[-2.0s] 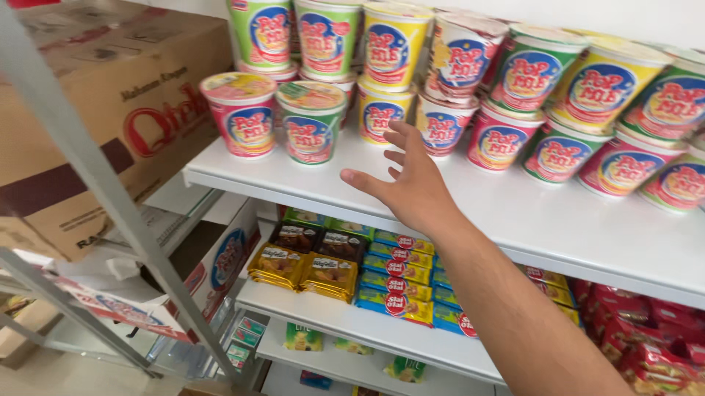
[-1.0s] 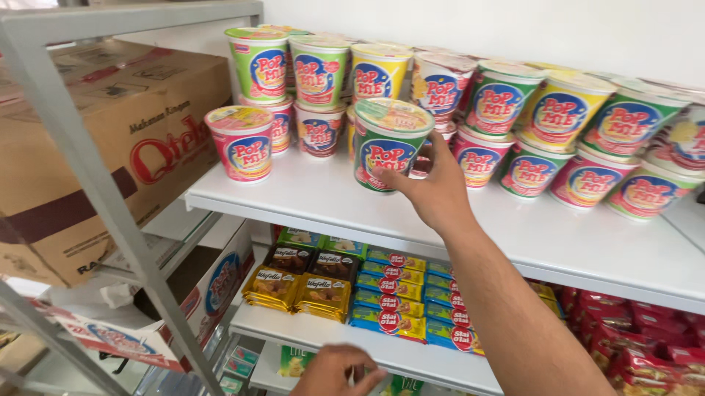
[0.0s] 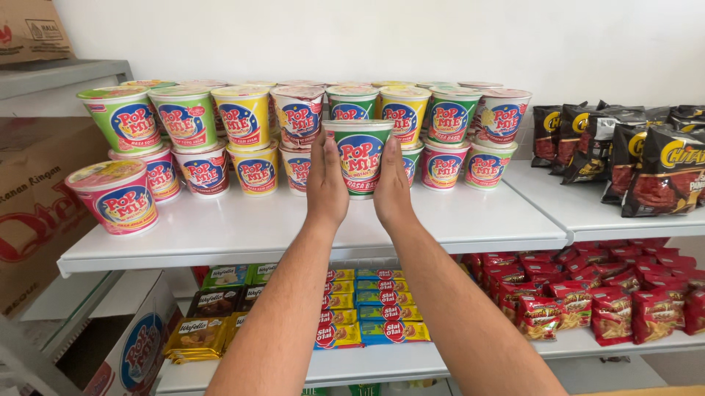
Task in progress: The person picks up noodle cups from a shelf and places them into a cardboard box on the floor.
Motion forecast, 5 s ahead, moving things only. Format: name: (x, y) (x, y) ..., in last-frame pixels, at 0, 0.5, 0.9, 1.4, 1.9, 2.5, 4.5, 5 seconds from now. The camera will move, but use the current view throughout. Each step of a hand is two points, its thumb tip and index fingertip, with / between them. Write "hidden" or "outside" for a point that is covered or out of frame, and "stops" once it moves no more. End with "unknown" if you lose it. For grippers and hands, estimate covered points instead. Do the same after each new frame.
dark green Pop Mie noodle cup: (359, 157) (354, 158) (420, 217) outside outside outside hidden hidden
left hand: (327, 133)/(330, 121) (321, 135)/(328, 124) (395, 221)/(385, 188) outside outside outside unknown
right hand: (389, 134)/(384, 131) (386, 143)/(379, 135) (410, 240)/(433, 188) outside outside outside (186, 222)/(223, 177) (114, 224)/(159, 180)

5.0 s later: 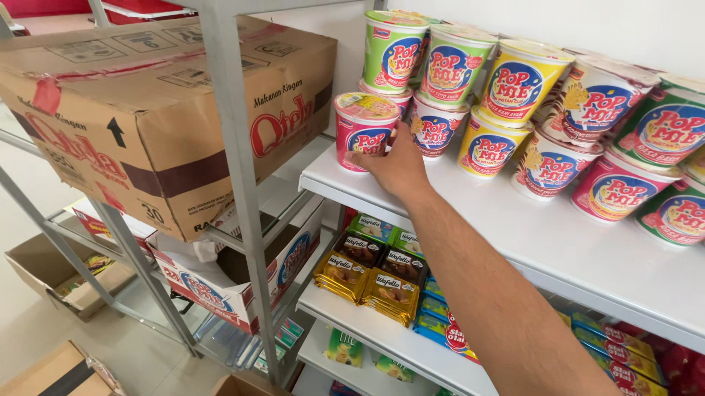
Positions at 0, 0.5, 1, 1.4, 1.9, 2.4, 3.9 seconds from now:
pink Pop Mie noodle cup: (365, 132) (448, 149) outside outside outside outside outside
right hand: (348, 156)/(391, 122) (430, 176)/(464, 140) (647, 242)/(704, 203) outside outside outside outside

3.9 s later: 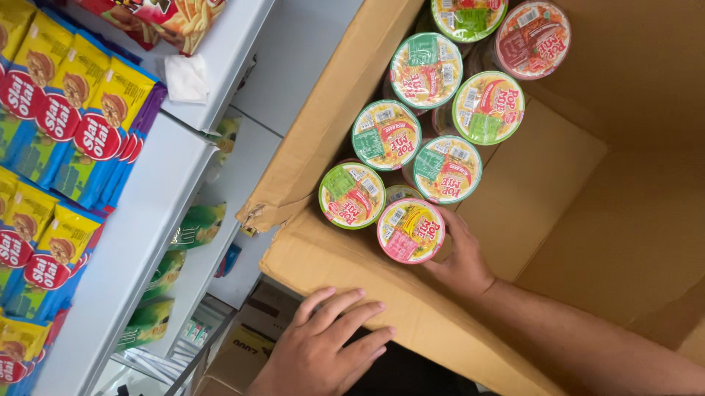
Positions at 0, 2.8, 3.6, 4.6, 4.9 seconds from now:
left hand: (382, 341)/(389, 334) outside unknown

